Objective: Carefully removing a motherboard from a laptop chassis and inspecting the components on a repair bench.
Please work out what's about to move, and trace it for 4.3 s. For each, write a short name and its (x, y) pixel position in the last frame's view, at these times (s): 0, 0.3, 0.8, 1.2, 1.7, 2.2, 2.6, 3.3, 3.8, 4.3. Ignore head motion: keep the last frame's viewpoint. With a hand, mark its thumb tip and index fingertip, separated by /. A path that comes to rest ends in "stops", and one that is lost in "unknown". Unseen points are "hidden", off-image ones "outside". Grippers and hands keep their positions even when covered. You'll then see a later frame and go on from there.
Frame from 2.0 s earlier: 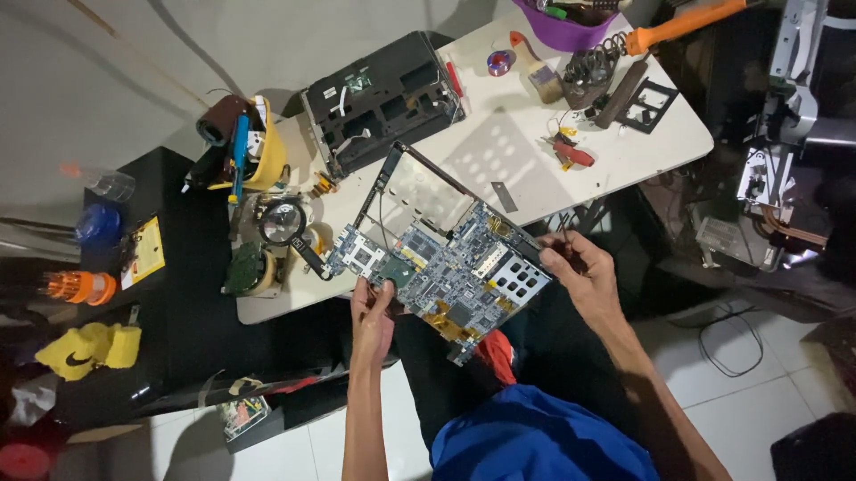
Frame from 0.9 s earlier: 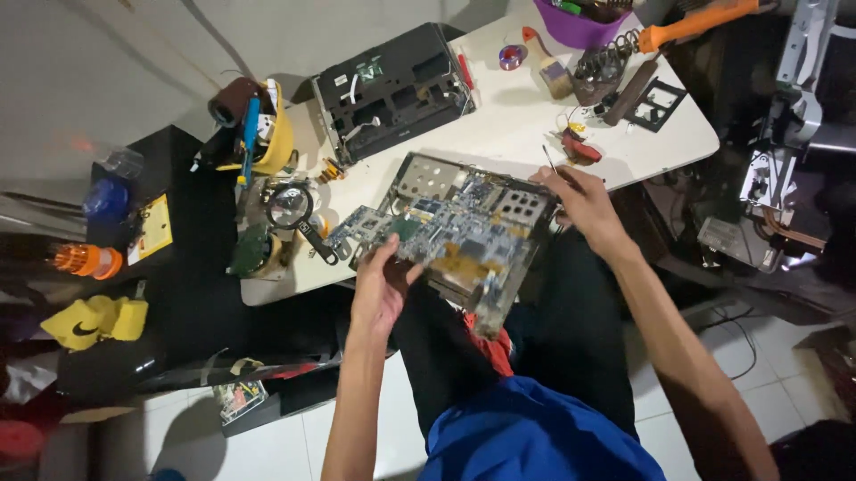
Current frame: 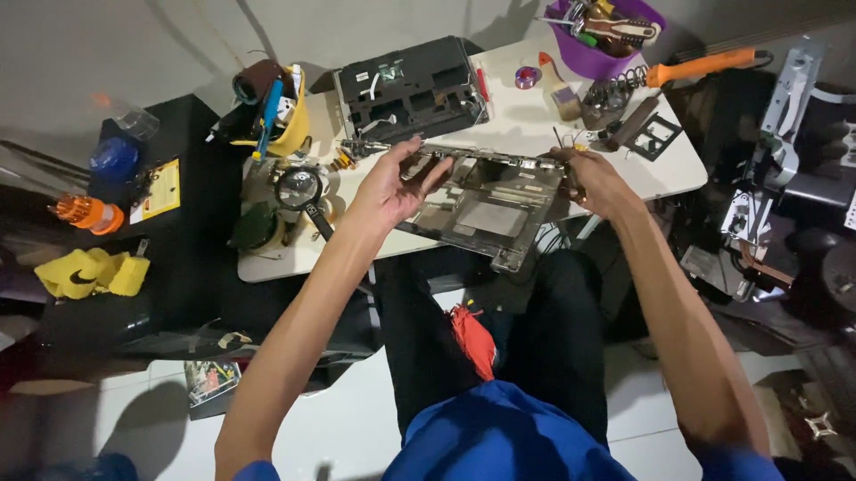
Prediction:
blue laptop motherboard: (461, 152) (460, 153) (462, 155) (465, 158) (462, 160) (461, 156) (467, 153) (504, 117) (500, 127) (478, 144)
thin small screwdriver: (558, 139) (557, 140) (554, 140) (552, 149) (557, 156) (549, 160) hidden hidden hidden hidden
left hand: (411, 136)/(417, 150) (411, 136)/(415, 151) (416, 140)/(419, 150) (423, 148)/(424, 151) (431, 146)/(431, 153) (434, 138)/(434, 148) (440, 187)/(428, 164) (502, 263)/(516, 236) (505, 255)/(515, 231) (491, 268)/(513, 239)
right hand: (547, 151)/(548, 161) (544, 151)/(544, 159) (540, 151)/(544, 154) (551, 155)/(556, 162) (555, 175)/(539, 168) (535, 178)/(557, 187) (537, 173)/(565, 195) (554, 156)/(563, 160) (552, 159)/(561, 165) (548, 172)/(558, 177)

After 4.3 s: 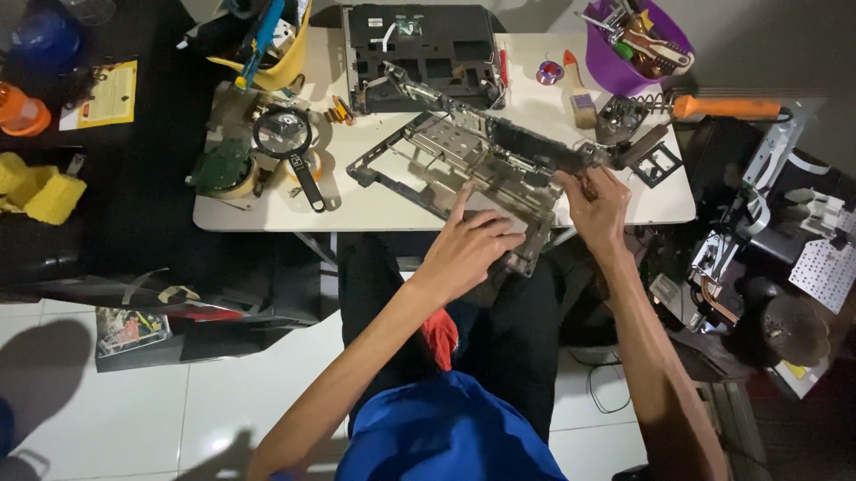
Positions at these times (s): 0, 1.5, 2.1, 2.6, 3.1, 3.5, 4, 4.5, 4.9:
blue laptop motherboard: (498, 130) (471, 212) (477, 209) (478, 208) (478, 207) (477, 210) (477, 211) (470, 212) (469, 212)
left hand: (488, 263)/(520, 238) (508, 284)/(503, 263) (530, 255)/(536, 260) (507, 229)/(536, 237) (510, 306)/(501, 266) (528, 328)/(531, 290) (505, 258)/(485, 270) (471, 243)/(463, 261) (474, 239)/(464, 256)
right hand: (562, 176)/(571, 183) (546, 216)/(531, 210) (549, 217)/(533, 213) (549, 216)/(534, 212) (547, 216)/(531, 211) (545, 219)/(533, 213) (539, 219)/(535, 213) (543, 211)/(542, 184) (509, 159)/(516, 164)

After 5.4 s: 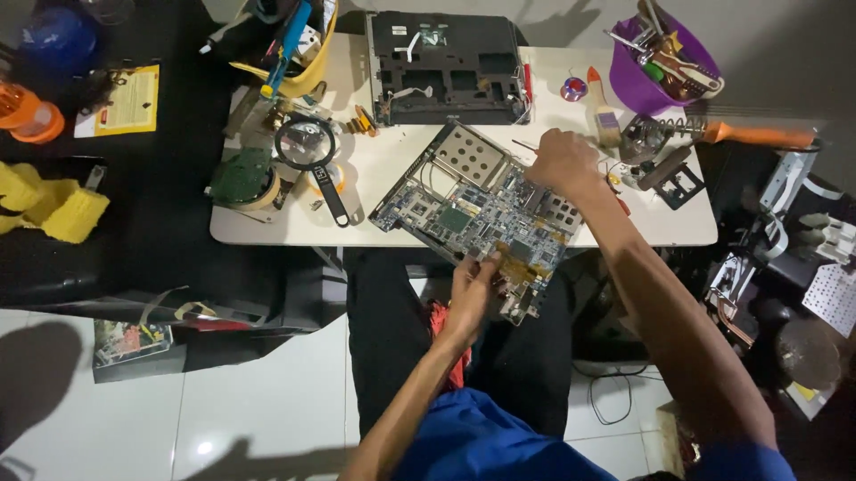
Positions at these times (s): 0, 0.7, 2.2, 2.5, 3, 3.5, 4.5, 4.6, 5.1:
thin small screwdriver: (527, 147) (526, 152) (533, 148) (543, 143) (544, 172) (535, 169) (528, 166) stops
right hand: (534, 163)/(547, 165) (536, 164)/(546, 172) (534, 175)/(536, 174) (558, 150)/(547, 157) (557, 170)/(550, 170) (553, 161)/(557, 168) (543, 156)/(547, 165) stops

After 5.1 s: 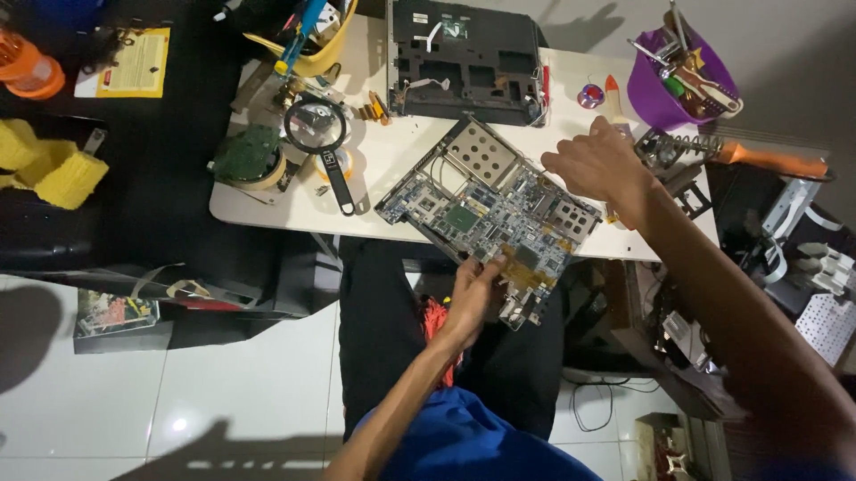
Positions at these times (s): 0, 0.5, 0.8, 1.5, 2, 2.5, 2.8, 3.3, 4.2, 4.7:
blue laptop motherboard: (504, 231) (503, 232) (504, 233) (505, 232) (506, 233) (507, 233) (508, 234) (507, 234) (495, 257) (496, 259)
thin small screwdriver: (542, 171) (549, 172) (554, 172) (565, 173) (562, 164) (571, 160) (572, 159) (569, 163) (575, 189) (572, 188)
left hand: (500, 261)/(504, 256) (505, 259)/(506, 266) (506, 260)/(511, 263) (506, 259)/(507, 269) (490, 268)/(495, 266) (488, 268)/(490, 270) (492, 269)/(496, 265) (493, 268)/(498, 266) (482, 289)/(483, 297) (482, 290)/(485, 296)
right hand: (563, 158)/(560, 171) (560, 169)/(563, 176) (556, 171)/(564, 176) (554, 171)/(555, 178) (558, 180)/(555, 177) (554, 185)/(561, 187) (556, 185)/(568, 188) (559, 187)/(566, 192) (560, 212)/(571, 219) (564, 214)/(568, 219)

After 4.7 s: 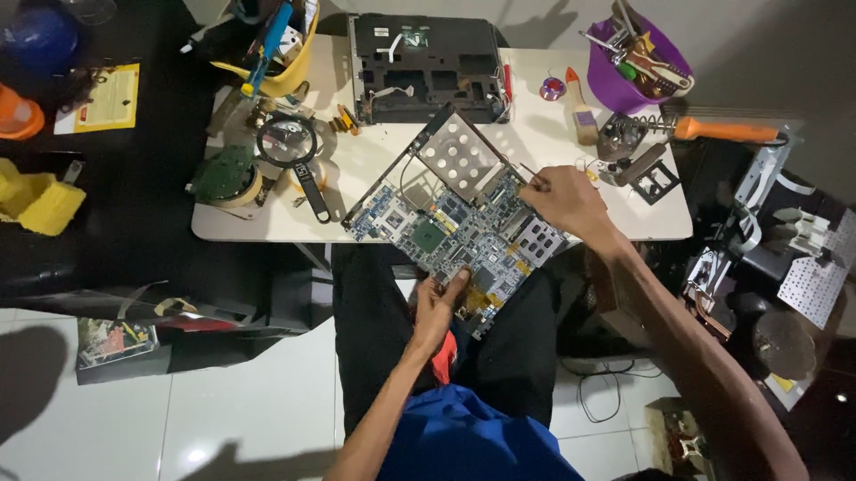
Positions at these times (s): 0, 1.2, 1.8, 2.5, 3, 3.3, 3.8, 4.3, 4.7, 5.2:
thin small screwdriver: (531, 174) (594, 166) (554, 169) (529, 182) (537, 172) (535, 167) (551, 184) (538, 178) (531, 178) (530, 176)
right hand: (526, 199)/(532, 204) (586, 181)/(589, 186) (536, 187)/(539, 179) (539, 181)/(548, 184) (517, 196)/(531, 198) (520, 197)/(526, 197) (524, 205)/(534, 206) (524, 209)/(535, 210) (529, 211)/(534, 210) (532, 200)/(535, 198)

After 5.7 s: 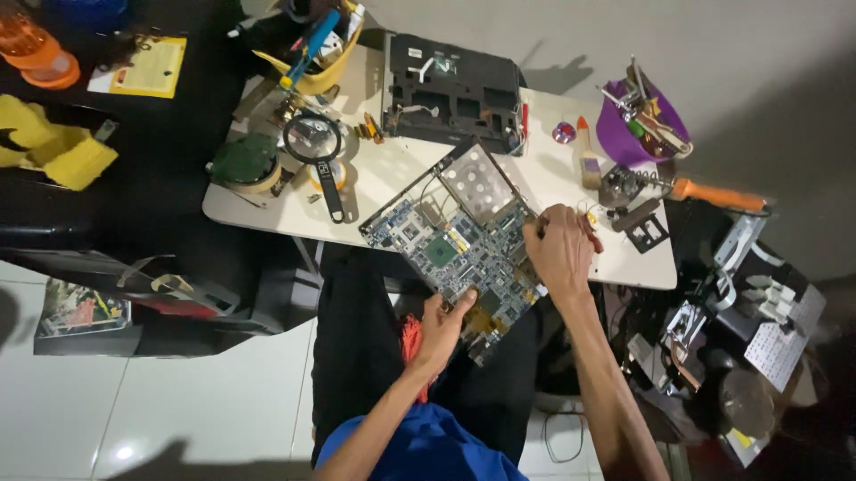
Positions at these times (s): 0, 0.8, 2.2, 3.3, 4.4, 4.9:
blue laptop motherboard: (475, 267) (477, 266) (478, 263) (483, 255) (510, 228) (486, 236)
left hand: (474, 294)/(441, 297) (473, 296)/(461, 300) (473, 292)/(468, 294) (477, 267)/(467, 273) (484, 236)/(487, 234) (473, 256)/(469, 258)
right hand: (536, 230)/(545, 228) (537, 226)/(541, 223) (562, 232)/(566, 232) (573, 264)/(577, 256) (554, 260)/(568, 262) (556, 256)/(555, 246)

